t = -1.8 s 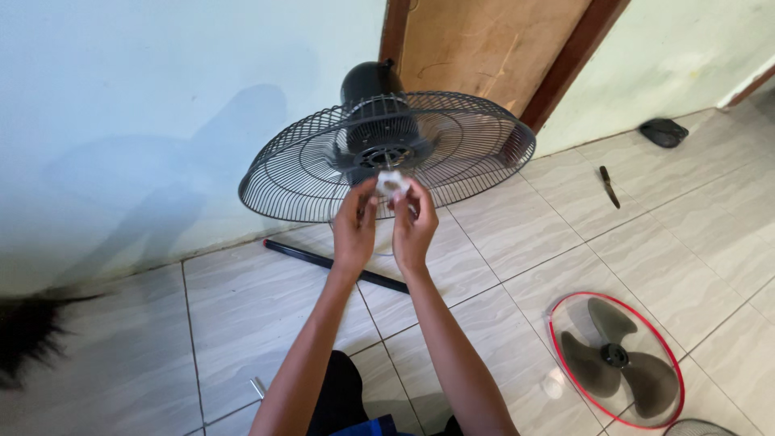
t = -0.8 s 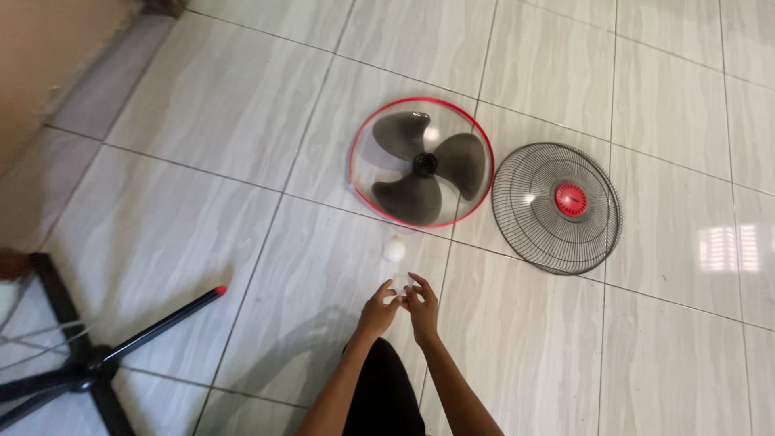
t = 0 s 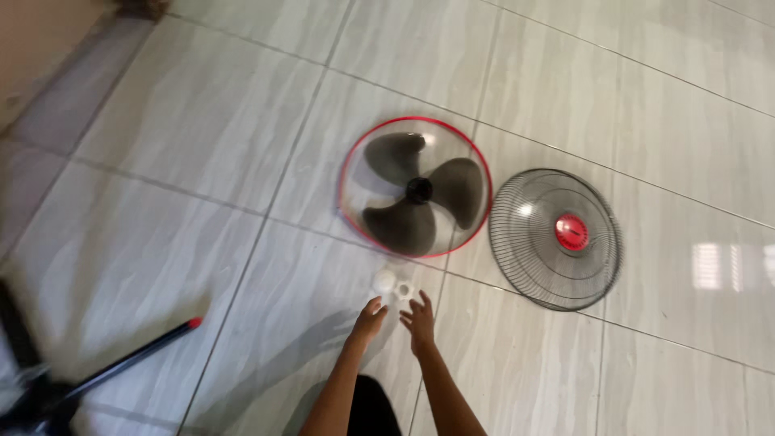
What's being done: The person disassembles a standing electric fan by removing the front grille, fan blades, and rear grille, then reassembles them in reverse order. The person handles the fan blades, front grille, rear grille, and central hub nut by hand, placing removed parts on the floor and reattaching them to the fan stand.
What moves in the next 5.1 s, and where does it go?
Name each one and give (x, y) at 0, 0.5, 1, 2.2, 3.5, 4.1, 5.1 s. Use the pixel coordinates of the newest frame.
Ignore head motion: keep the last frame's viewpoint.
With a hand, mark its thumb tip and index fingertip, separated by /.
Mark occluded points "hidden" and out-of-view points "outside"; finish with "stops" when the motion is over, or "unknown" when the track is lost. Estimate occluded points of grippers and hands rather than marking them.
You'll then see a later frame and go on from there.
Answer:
black wire rear grille with open hub: hidden hidden hidden (403, 418) (532, 343) (541, 356) (575, 357)
left hand: (388, 306)/(381, 296) outside unknown
right hand: (412, 300)/(419, 288) (220, 338)/(215, 313) outside (605, 399)/(596, 358) (610, 418)/(618, 412) (616, 360)/(619, 361) outside

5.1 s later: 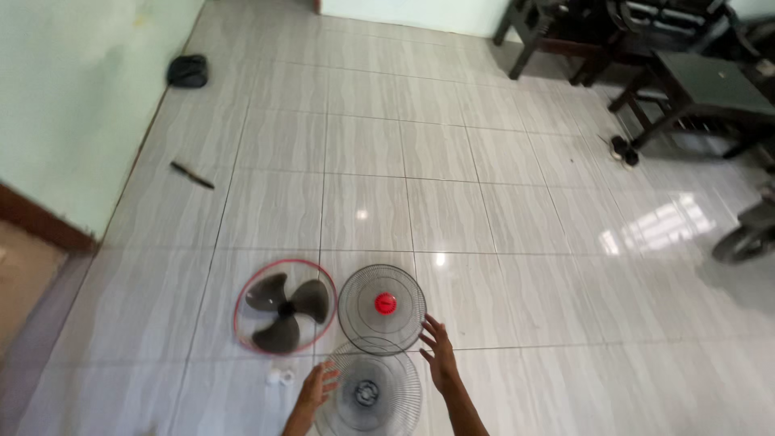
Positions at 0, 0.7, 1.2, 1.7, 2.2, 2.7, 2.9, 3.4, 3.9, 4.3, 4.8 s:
black wire rear grille with open hub: (367, 392) (367, 392) (367, 392) (367, 392) (367, 392) (351, 421) (350, 424) outside outside outside outside
left hand: (320, 363)/(331, 363) outside/(389, 434) outside outside (316, 418)/(317, 414) (300, 419)/(296, 413) (294, 422)/(293, 422) outside outside outside outside
right hand: (443, 324)/(427, 316) (496, 360)/(466, 348) unknown

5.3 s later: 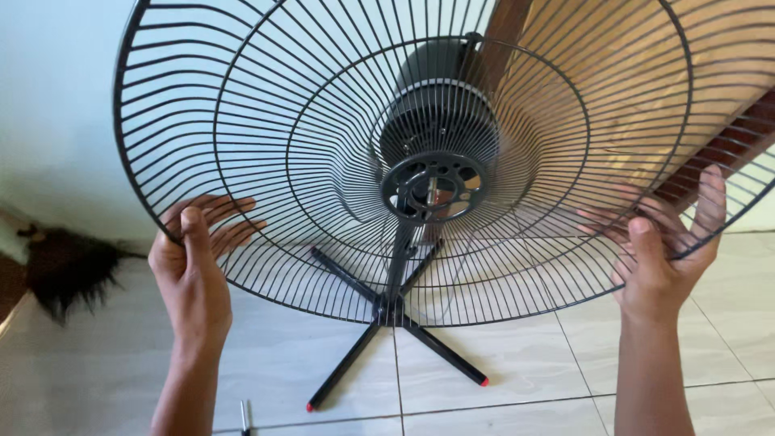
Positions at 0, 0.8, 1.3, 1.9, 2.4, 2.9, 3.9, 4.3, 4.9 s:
black wire rear grille with open hub: (431, 184) (449, 168) (445, 173) (445, 170) (445, 168) (443, 167) (446, 168) (446, 164) (439, 170)
left hand: (189, 207)/(218, 196) (183, 188)/(214, 185) (194, 185)/(222, 186) (202, 185)/(219, 185) (205, 186)/(220, 186) (206, 183)/(221, 179) (214, 258)/(238, 214) (231, 228)/(219, 191) (222, 242)/(211, 206)
right hand: (639, 218)/(705, 176) (665, 211)/(738, 156) (672, 217)/(741, 166) (674, 217)/(727, 174) (672, 216)/(724, 177) (680, 214)/(719, 175) (676, 219)/(717, 182) (673, 214)/(713, 179) (666, 221)/(709, 185)

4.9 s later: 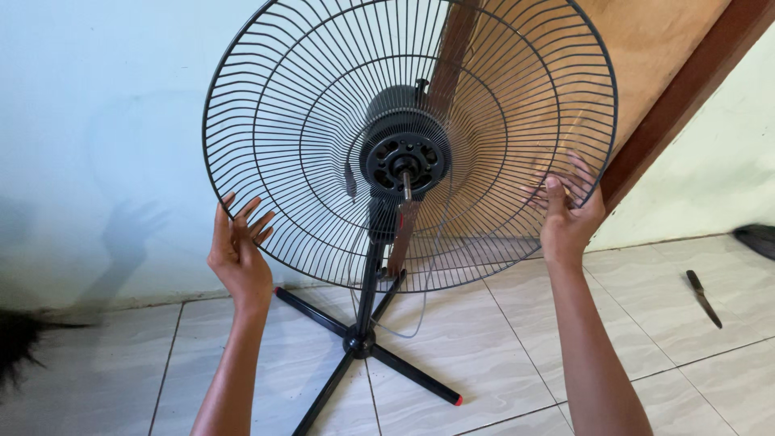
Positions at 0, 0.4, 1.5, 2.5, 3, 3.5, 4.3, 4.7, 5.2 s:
left hand: (239, 222)/(232, 191) (245, 209)/(235, 182) (242, 205)/(227, 174) (247, 199)/(235, 177) (247, 212)/(236, 191) (278, 269)/(272, 255) outside outside outside
right hand: (551, 176)/(569, 154) (548, 180)/(566, 157) (551, 172)/(570, 148) (552, 178)/(573, 160) (552, 181)/(575, 163) (548, 206)/(574, 182) outside outside outside

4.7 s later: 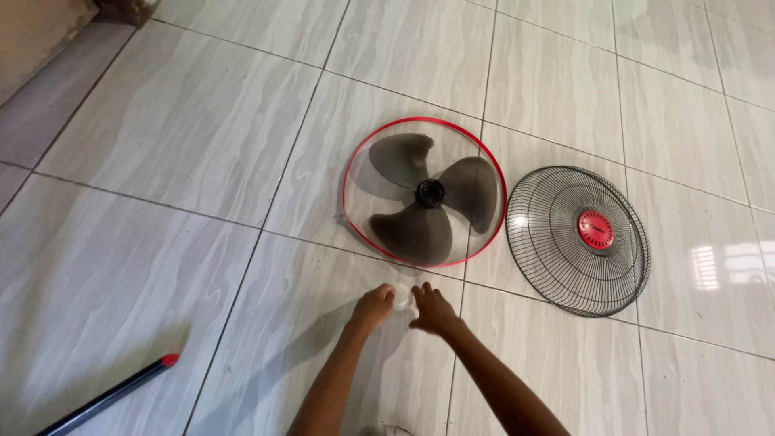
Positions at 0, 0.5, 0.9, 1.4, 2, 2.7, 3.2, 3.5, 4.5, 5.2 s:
white plastic ring nut: (414, 300) (422, 288) (319, 316) hidden hidden hidden hidden hidden hidden hidden
left hand: (392, 291)/(391, 290) (391, 293)/(391, 287) (306, 302)/(324, 298) outside unknown
right hand: (414, 329)/(416, 293) (420, 303)/(423, 275) (309, 334)/(308, 291) unknown

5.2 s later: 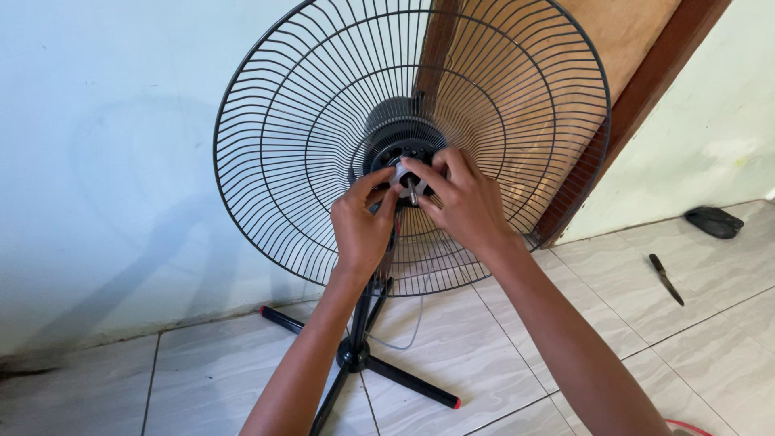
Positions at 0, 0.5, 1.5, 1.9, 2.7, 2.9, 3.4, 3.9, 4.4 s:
left hand: (394, 187)/(390, 169) (394, 187)/(387, 169) (394, 188)/(390, 167) (395, 189)/(393, 169) (394, 185)/(389, 172) (392, 179)/(384, 171) (392, 184)/(386, 172) (380, 189)/(379, 181) (382, 194)/(378, 182)
right hand: (420, 203)/(409, 163) (409, 199)/(420, 161) (417, 206)/(410, 162) (411, 205)/(431, 169) (399, 194)/(425, 147) (420, 201)/(405, 165) (418, 202)/(405, 169) (421, 204)/(402, 178) (392, 203)/(418, 153)

